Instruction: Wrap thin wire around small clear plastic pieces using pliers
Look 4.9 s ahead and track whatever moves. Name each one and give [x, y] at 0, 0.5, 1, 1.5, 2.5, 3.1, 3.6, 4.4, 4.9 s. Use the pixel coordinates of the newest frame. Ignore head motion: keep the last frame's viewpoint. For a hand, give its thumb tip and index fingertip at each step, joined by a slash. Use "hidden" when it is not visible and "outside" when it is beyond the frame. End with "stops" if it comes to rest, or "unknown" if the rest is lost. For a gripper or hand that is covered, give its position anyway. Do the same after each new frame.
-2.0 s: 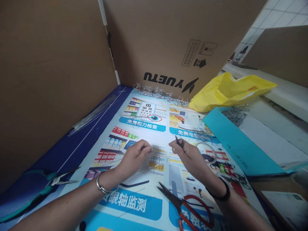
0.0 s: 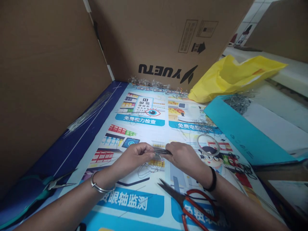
small dark needle-nose pliers: [166, 151] [165, 152] [164, 152] [164, 152] [165, 154] [165, 155] [165, 155] [166, 154] [164, 160]
thin wire piece with clear plastic: [152, 163] [151, 162] [151, 163] [150, 163] [150, 165] [150, 167] [150, 167] [151, 166] [149, 173]
left hand: [154, 153]/[152, 156] [154, 153]/[150, 158] [154, 153]/[153, 155] [154, 152]/[155, 155] [152, 157]/[154, 161] [151, 159]/[153, 164] [150, 159]/[154, 164] [149, 160]/[153, 163] [151, 166]/[152, 171]
right hand: [161, 155]/[168, 153] [161, 156]/[168, 154] [161, 156]/[168, 154] [162, 155]/[168, 153] [162, 158]/[169, 154] [167, 155]/[170, 151] [166, 155]/[171, 153] [166, 154]/[170, 152] [167, 158]/[167, 158]

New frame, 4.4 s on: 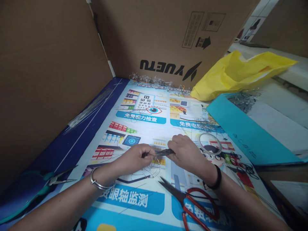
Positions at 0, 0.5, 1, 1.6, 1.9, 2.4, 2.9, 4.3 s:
small dark needle-nose pliers: [167, 152] [165, 158] [164, 161] [167, 152] [167, 153] [166, 155] [166, 154] [166, 152]
thin wire piece with clear plastic: [152, 164] [150, 171] [149, 175] [151, 170] [151, 170] [152, 166] [152, 164] [153, 161]
left hand: [150, 158]/[154, 161] [152, 164]/[153, 169] [151, 170]/[152, 174] [151, 163]/[154, 166] [150, 162]/[155, 165] [149, 159]/[154, 161] [148, 158]/[153, 161] [150, 156]/[154, 158]
right hand: [167, 152]/[171, 150] [168, 156]/[168, 156] [164, 156]/[167, 156] [168, 151]/[169, 152] [169, 151]/[168, 152] [169, 151]/[170, 151] [168, 148]/[171, 149] [169, 151]/[170, 153]

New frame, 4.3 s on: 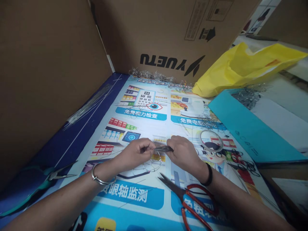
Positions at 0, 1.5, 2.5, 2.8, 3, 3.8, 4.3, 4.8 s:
small dark needle-nose pliers: [166, 148] [166, 149] [166, 147] [167, 145] [166, 147] [148, 126] [144, 127] [164, 127]
thin wire piece with clear plastic: [153, 158] [153, 158] [153, 154] [145, 143] [132, 129] [95, 110] [99, 113] [144, 141]
left hand: [150, 152]/[154, 154] [148, 153]/[151, 156] [153, 149]/[154, 152] [145, 135]/[145, 137] [129, 121]/[129, 124] [91, 101]/[95, 102] [93, 103]/[96, 107] [134, 139]/[135, 141]
right hand: [169, 148]/[170, 150] [168, 149]/[170, 149] [169, 147]/[171, 148] [167, 146]/[171, 147] [168, 147]/[170, 147] [144, 131]/[155, 124] [142, 131]/[152, 127] [158, 131]/[170, 130]

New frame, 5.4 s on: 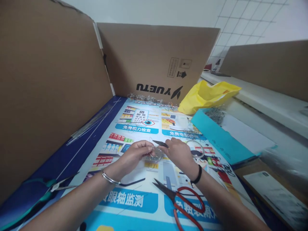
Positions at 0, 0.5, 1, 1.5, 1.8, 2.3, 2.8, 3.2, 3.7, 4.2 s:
small dark needle-nose pliers: [163, 144] [162, 148] [166, 146] [163, 154] [162, 156] [162, 156] [162, 157] [162, 155] [164, 152] [161, 153]
thin wire piece with clear plastic: [155, 154] [153, 159] [152, 157] [150, 162] [151, 164] [150, 164] [150, 165] [150, 161] stops
left hand: [153, 148]/[155, 150] [151, 154]/[153, 157] [151, 154]/[150, 157] [150, 160]/[150, 158] [151, 163]/[151, 158] [151, 164]/[151, 158] [150, 164]/[150, 158] [149, 160]/[149, 159] [149, 155]/[148, 160] [147, 156]/[146, 160]
right hand: [160, 147]/[167, 147] [157, 150]/[163, 154] [161, 148]/[167, 152] [158, 158]/[165, 157] [157, 160]/[165, 159] [158, 159]/[166, 158] [159, 159]/[169, 156] [159, 159]/[168, 157] [158, 155]/[166, 158] [156, 155]/[164, 160]

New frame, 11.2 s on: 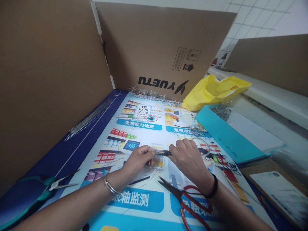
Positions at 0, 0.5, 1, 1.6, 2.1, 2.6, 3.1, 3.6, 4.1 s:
small dark needle-nose pliers: [167, 153] [166, 153] [166, 153] [166, 155] [167, 154] [167, 155] [166, 157] stops
thin wire piece with clear plastic: [155, 160] [155, 161] [155, 161] [155, 161] [155, 160] [154, 164] [153, 168] [152, 171] [153, 167]
left hand: [156, 153]/[155, 157] [157, 153]/[155, 158] [156, 154]/[155, 158] [157, 155]/[156, 159] [156, 154]/[154, 158] [157, 155]/[153, 161] [156, 160]/[154, 164] [156, 164]/[154, 168] [156, 159]/[154, 162]
right hand: [170, 155]/[174, 152] [170, 155]/[174, 152] [167, 156]/[172, 153] [165, 158]/[171, 156] [167, 157]/[173, 153] [171, 155]/[174, 152] [173, 153]/[172, 152] [170, 154]/[173, 157] [167, 158]/[171, 160]

